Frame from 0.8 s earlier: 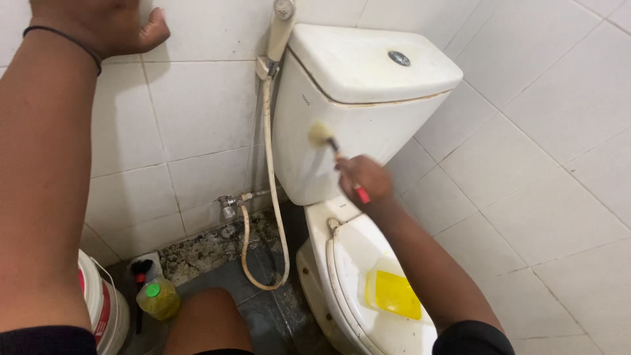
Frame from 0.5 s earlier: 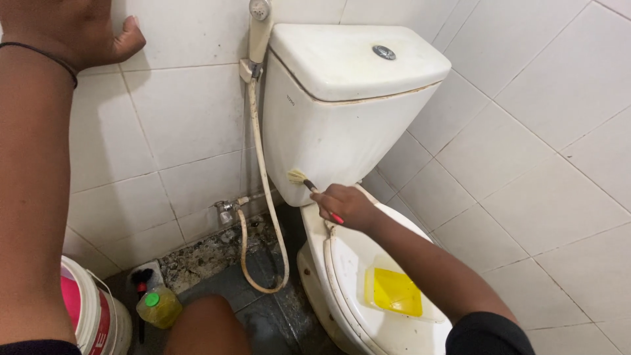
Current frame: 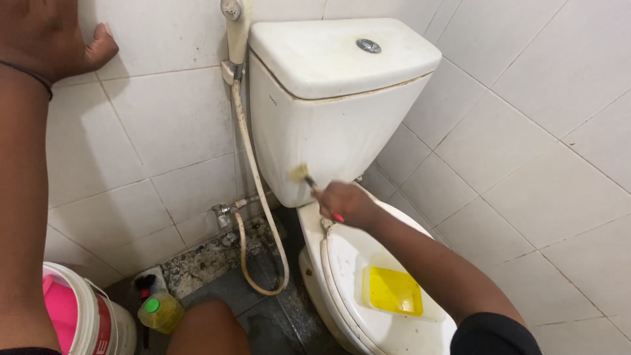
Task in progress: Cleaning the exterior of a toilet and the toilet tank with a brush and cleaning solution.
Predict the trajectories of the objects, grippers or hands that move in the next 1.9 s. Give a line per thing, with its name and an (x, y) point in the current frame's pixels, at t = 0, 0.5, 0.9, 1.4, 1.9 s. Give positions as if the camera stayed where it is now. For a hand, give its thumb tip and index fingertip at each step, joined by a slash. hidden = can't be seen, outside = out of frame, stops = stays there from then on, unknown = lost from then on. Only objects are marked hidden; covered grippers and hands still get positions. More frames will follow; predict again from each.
paintbrush with red-tipped handle: (314, 189) (316, 148) (345, 130) (372, 128) (405, 105)
left hand: (79, 26)/(64, 6) (70, 32)/outside (52, 31)/outside (72, 23)/outside (72, 19)/outside
right hand: (322, 203)/(315, 190) (317, 163)/(320, 160) (345, 149)/(341, 139) (368, 142)/(365, 138) (399, 116)/(392, 109)

